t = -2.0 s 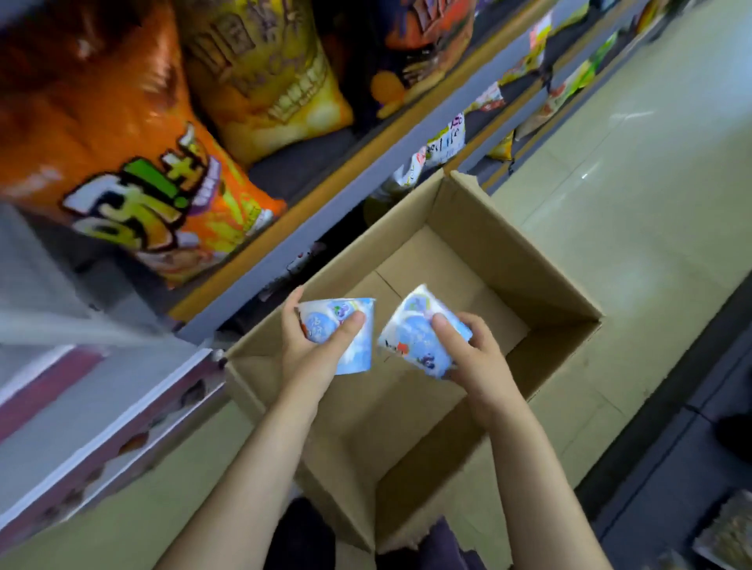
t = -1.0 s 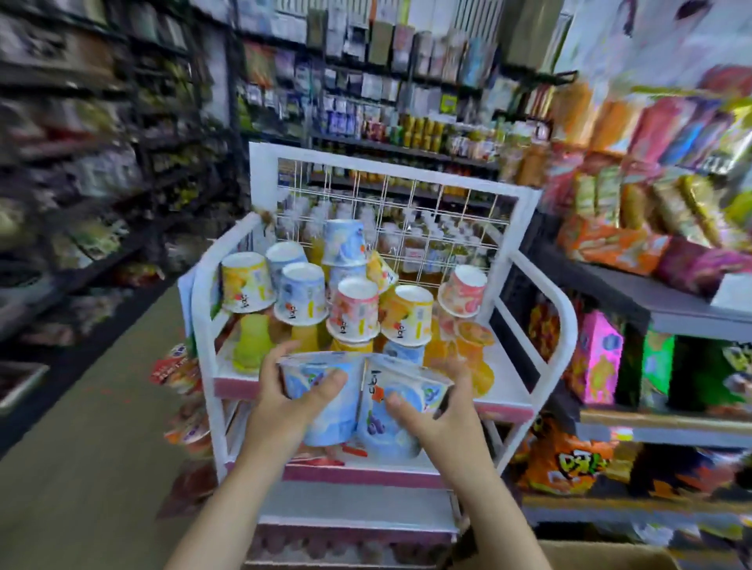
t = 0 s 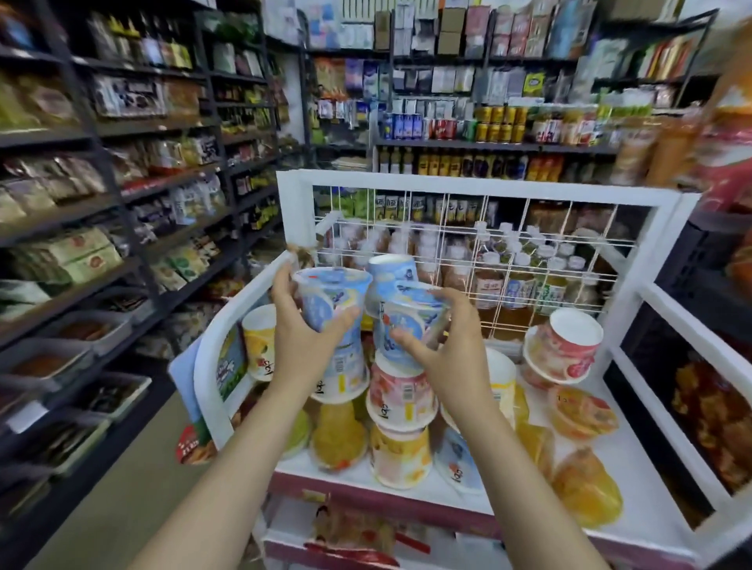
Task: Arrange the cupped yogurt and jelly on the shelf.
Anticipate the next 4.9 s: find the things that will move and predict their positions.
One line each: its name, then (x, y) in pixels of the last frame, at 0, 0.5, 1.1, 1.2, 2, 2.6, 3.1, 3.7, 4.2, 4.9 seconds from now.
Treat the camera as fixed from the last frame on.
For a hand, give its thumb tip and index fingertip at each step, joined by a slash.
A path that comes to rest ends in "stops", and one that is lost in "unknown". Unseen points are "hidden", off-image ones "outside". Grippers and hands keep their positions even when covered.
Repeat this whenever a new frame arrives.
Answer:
blue yogurt cup: (333, 306) (324, 295) (333, 286) stops
blue yogurt cup: (410, 323) (394, 318) stops
pink yogurt cup: (565, 346) (565, 346) (565, 346) (565, 346) (562, 345) (545, 333) (535, 305) (500, 344) (512, 344) (578, 333)
pink yogurt cup: (541, 374) (541, 374) (541, 374) (541, 374) (541, 374) (541, 374) (541, 374) (543, 353) (560, 370) (578, 372)
left hand: (355, 304)/(294, 260) (336, 307)/(293, 270) (334, 344)/(310, 298) (334, 343)/(316, 298) (551, 354)/(541, 330) (556, 353)/(528, 294) (575, 299)/(542, 256) (536, 345)/(521, 297) (545, 348)/(534, 299) (618, 353)/(599, 301)
right hand: (393, 335)/(432, 293) (364, 335)/(418, 280) (362, 331)/(421, 281) (363, 331)/(420, 281) (578, 333)/(599, 312) (566, 321)/(582, 309) (568, 315)/(568, 305) (528, 365)/(568, 327) (545, 373)/(586, 343) (610, 359)/(621, 341)

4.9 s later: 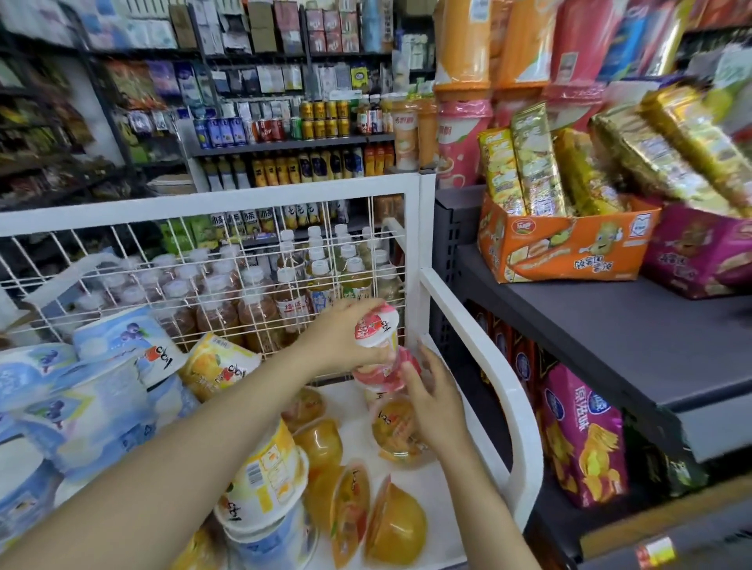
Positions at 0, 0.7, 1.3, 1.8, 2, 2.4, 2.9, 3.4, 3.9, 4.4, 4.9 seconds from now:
pink yogurt cup: (376, 337) (390, 339) (395, 334) stops
yellow yogurt cup: (261, 476) (261, 476) (261, 476) (261, 476) (261, 476) (254, 473) (253, 458) (339, 398) (316, 372) (274, 392) (232, 407)
left hand: (400, 356)/(385, 299) (386, 337)/(389, 337) (382, 347)/(364, 325) (320, 356)/(318, 355) (313, 367)/(314, 366) (274, 414)/(284, 392) (246, 436)/(243, 373) (311, 462)/(306, 375) (311, 436)/(274, 354) (291, 414)/(232, 364) (259, 393)/(187, 387)
right hand: (400, 362)/(414, 335) (382, 374)/(415, 327) (396, 381)/(420, 369) (374, 435)/(382, 414) (375, 446)/(381, 424) (266, 485)/(288, 420) (245, 473)/(270, 413) (346, 368)/(354, 360) (328, 374)/(323, 369) (307, 371)/(294, 383) (301, 395)/(309, 364)

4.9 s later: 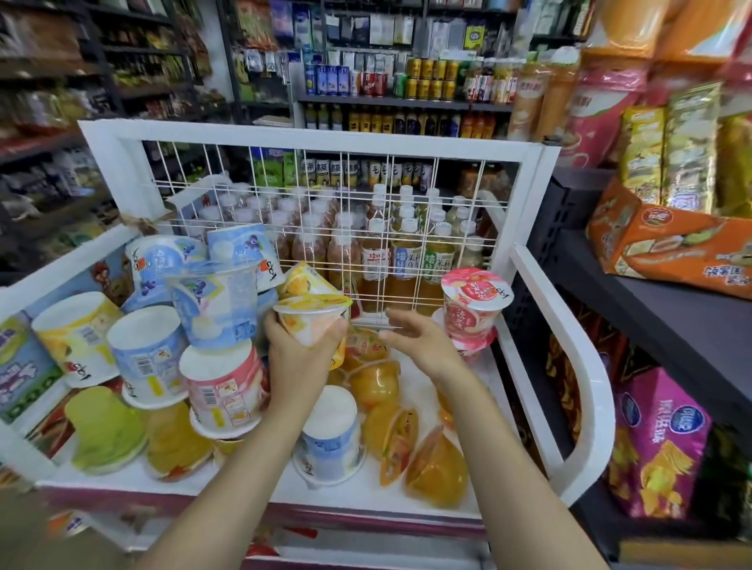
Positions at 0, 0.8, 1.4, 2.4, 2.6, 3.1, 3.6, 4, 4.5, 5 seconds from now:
yellow yogurt cup: (314, 329) (315, 325) (347, 345) (386, 312) (392, 317) (389, 335) (390, 330) (386, 324) (380, 320) (366, 321)
orange fruit jelly cup: (367, 346) (366, 339) (461, 361) (433, 372) stops
left hand: (344, 322)/(284, 301) (342, 318)/(281, 301) (370, 341)/(324, 303) (381, 307)/(374, 293) (382, 320)/(376, 301) (382, 330)/(378, 315) (391, 335)/(380, 322) (392, 337)/(376, 312) (379, 330)/(369, 305) (343, 353)/(318, 318)
right hand: (375, 335)/(385, 311) (354, 354)/(373, 324) (433, 366)/(471, 344) (413, 318)/(423, 297) (407, 327)/(420, 304) (404, 328)/(409, 316) (394, 356)/(410, 328) (397, 355)/(415, 323) (405, 338)/(414, 310) (307, 310)/(331, 284)

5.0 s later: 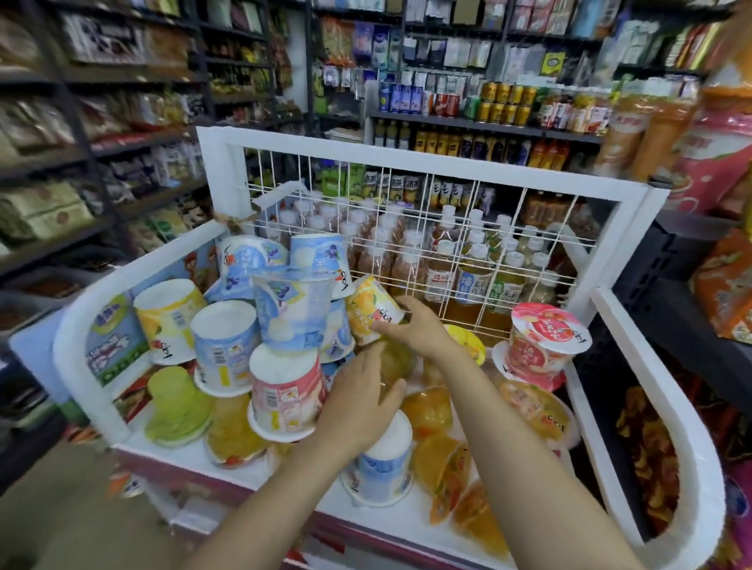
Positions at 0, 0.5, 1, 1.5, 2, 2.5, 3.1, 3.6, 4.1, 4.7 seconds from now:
blue yogurt cup: (291, 308) (291, 308) (291, 308) (291, 308) (291, 308) (291, 308) (291, 308) (288, 306) (419, 266) (564, 294)
yellow yogurt cup: (372, 309) (379, 311) (379, 312) (390, 310) (439, 328) (461, 326) (467, 322) (459, 331) stops
left hand: (404, 373)/(381, 333) (402, 370)/(379, 327) (397, 360)/(367, 317) (400, 358)/(362, 313) (426, 336)/(417, 307) (449, 326)/(441, 295) (436, 346)/(431, 306) (279, 310)/(256, 260) (420, 285)/(402, 226) (565, 311)/(551, 255)
right hand: (370, 323)/(394, 300) (389, 316)/(399, 304) (371, 325)/(392, 298) (381, 320)/(400, 308) (461, 298)/(445, 324) (472, 336)/(479, 315) (490, 323)/(504, 312) (280, 298)/(337, 274) (420, 287)/(460, 253) (555, 310)/(601, 292)

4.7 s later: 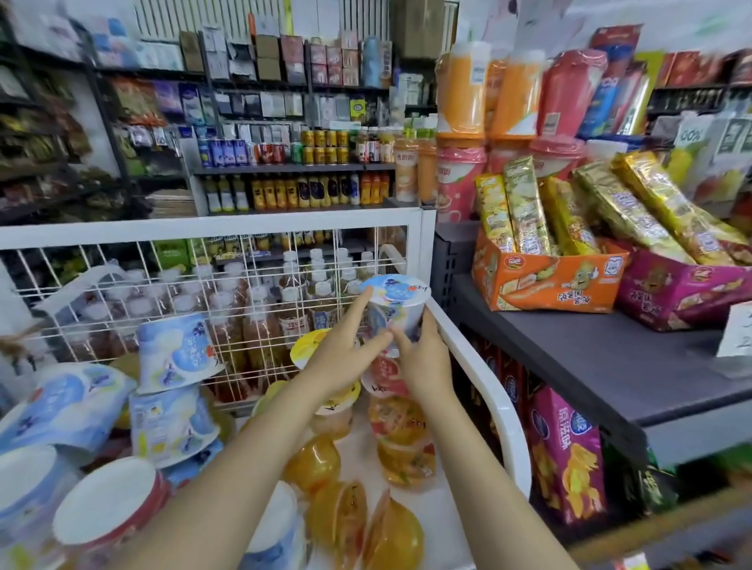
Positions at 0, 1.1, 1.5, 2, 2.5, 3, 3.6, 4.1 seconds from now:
pink yogurt cup: (112, 511) (151, 499) (208, 422) (306, 324) (323, 316) stops
blue yogurt cup: (274, 529) (274, 529) (274, 529) (274, 529) (274, 529) (274, 529) (268, 535) (261, 460)
left hand: (393, 326)/(371, 281) (69, 543)/(76, 470) (165, 487)/(157, 410) (293, 344)/(269, 300) (323, 332)/(300, 292) (228, 485)/(235, 456) (195, 534)/(218, 470) (182, 539)/(219, 472)
right hand: (389, 325)/(420, 299) (111, 517)/(171, 435) (196, 437)/(236, 390) (313, 350)/(338, 308) (325, 346)/(338, 295) (231, 504)/(242, 454) (239, 550)/(260, 468) (225, 491)/(288, 469)

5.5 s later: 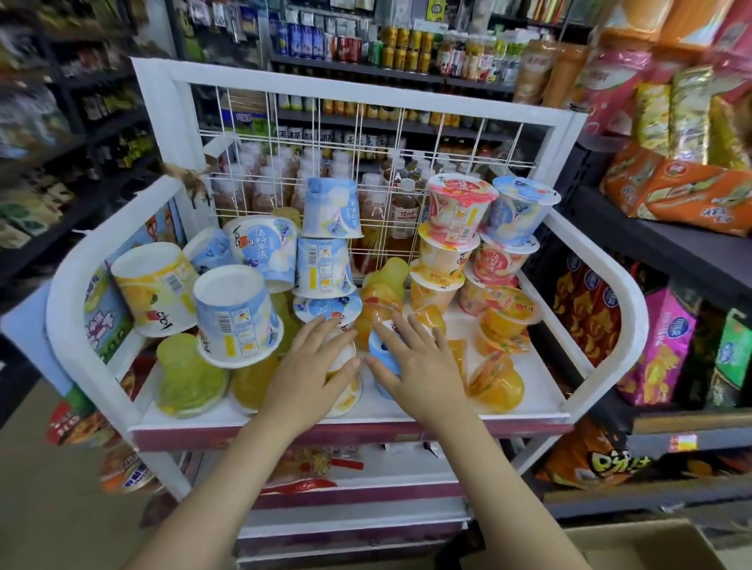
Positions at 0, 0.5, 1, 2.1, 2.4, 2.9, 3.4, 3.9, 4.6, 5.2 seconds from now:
blue yogurt cup: (389, 357) (409, 358) stops
green jelly cup: (387, 282) (387, 282) (379, 284) (418, 262) (434, 258) (459, 287) (484, 272) (450, 303) (456, 309) (475, 311)
left hand: (357, 357)/(354, 326) (374, 335)/(363, 304) (397, 322)/(365, 260) (409, 309)/(369, 254) (438, 262)/(419, 254) (492, 311)/(457, 244) (448, 324)/(420, 271) (445, 340)/(420, 301) (447, 338)/(419, 298) (385, 320)/(352, 268)
right hand: (371, 356)/(379, 323) (399, 305)/(406, 282) (380, 278)/(387, 252) (431, 273)/(449, 254) (450, 287)/(474, 272) (482, 286)/(486, 256) (463, 280)/(478, 248) (432, 310)/(453, 281) (440, 309)/(464, 296) (386, 282)/(391, 270)

